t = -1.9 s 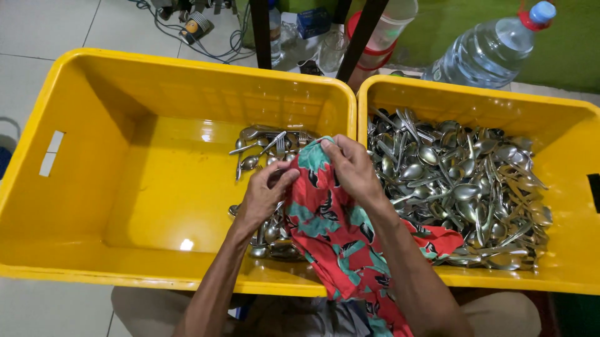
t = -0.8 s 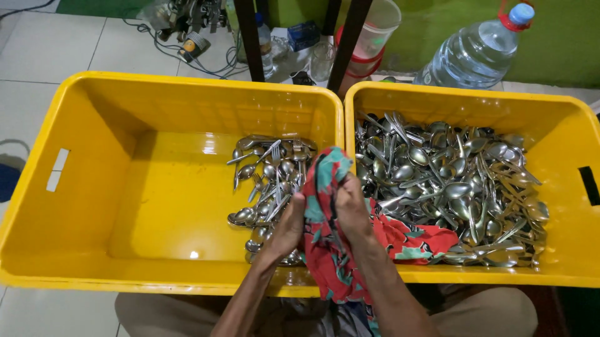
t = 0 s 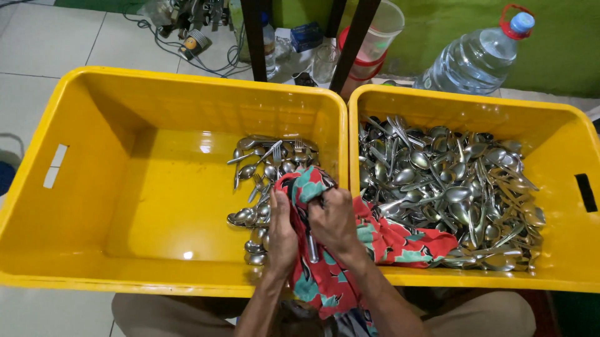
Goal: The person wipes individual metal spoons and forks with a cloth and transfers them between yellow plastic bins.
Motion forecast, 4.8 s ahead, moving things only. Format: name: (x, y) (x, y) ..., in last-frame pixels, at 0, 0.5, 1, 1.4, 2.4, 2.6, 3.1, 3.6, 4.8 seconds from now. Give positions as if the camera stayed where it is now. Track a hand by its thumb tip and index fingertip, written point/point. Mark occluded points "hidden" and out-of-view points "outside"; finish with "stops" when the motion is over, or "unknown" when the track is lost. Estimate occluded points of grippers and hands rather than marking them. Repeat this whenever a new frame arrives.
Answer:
red and teal floral cloth: (342, 248) (345, 237) (352, 239) (358, 239) (353, 241) (357, 240) (358, 242) (355, 241) (335, 239)
large metal spoon: (310, 239) (310, 234) (310, 230) (306, 214) (308, 239) (309, 245) (293, 263) (299, 254) (270, 204)
left hand: (276, 196)/(273, 188) (326, 274)/(323, 246) (321, 239)/(303, 221) (295, 222)/(309, 235) (286, 250)/(286, 240) (303, 256)/(283, 233) (284, 201)/(284, 172) (284, 200)/(281, 171) (268, 218)/(262, 215)
right hand: (317, 196)/(315, 201) (335, 176)/(329, 177) (325, 189)/(318, 191) (331, 191)/(319, 192) (313, 199)/(309, 207) (317, 197)/(314, 209) (312, 211)/(303, 211) (318, 209)/(306, 202) (347, 189)/(335, 186)

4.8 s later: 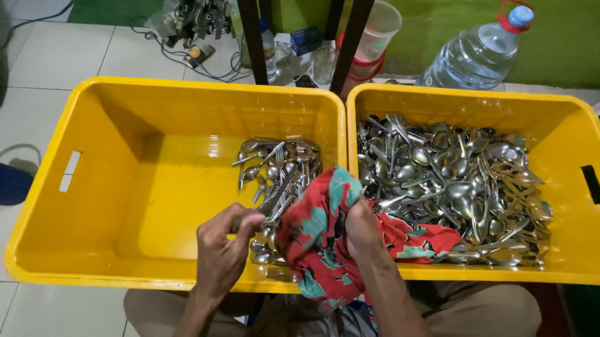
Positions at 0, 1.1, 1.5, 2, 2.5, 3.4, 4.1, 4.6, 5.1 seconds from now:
red and teal floral cloth: (333, 239) (354, 238) (339, 233) (333, 224) (334, 224) (335, 226) (344, 234) (343, 236) (352, 237)
large metal spoon: (267, 206) (294, 199) (302, 236) (265, 219) (257, 232) hidden (262, 189) (255, 198) (275, 195)
left hand: (264, 219)/(259, 216) (281, 222)/(282, 219) (286, 250)/(286, 250) (200, 196)/(215, 186) (263, 200)/(261, 200) (230, 232)/(227, 230) (262, 173)/(256, 180) (244, 172)/(243, 174) (281, 191)/(274, 195)
right hand: (343, 189)/(331, 186) (300, 221)/(294, 229) (350, 185)/(360, 167) (358, 183)/(349, 176) (357, 182)/(348, 174) (349, 181)/(343, 181) (281, 198)/(281, 206) (288, 213)/(286, 222) (289, 215)/(285, 219)

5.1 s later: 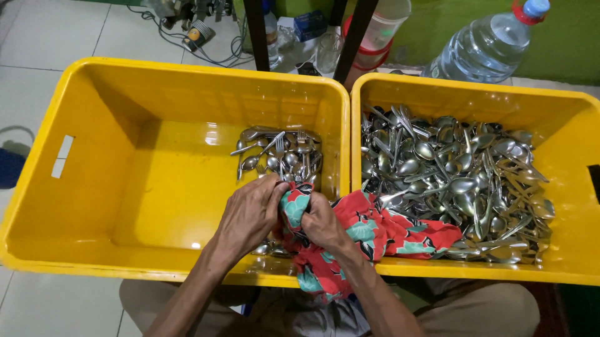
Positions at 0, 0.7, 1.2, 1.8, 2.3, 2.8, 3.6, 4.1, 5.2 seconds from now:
large metal spoon: (279, 191) (303, 189) (287, 180) (291, 189) (289, 206) (286, 192) (304, 233) (299, 233) (268, 209)
left hand: (285, 186)/(277, 190) (302, 227)/(286, 216) (286, 212)/(283, 206) (289, 214)/(287, 215) (286, 222)/(280, 235) (278, 213)/(287, 218) (296, 238)/(285, 217) (274, 166)/(294, 164) (251, 204)/(262, 217)
right hand: (292, 211)/(288, 215) (315, 189)/(309, 193) (305, 194)/(295, 191) (313, 184)/(307, 188) (309, 184)/(302, 185) (313, 191)/(308, 189) (312, 194)/(305, 195) (291, 204)/(289, 209) (308, 197)/(299, 197)

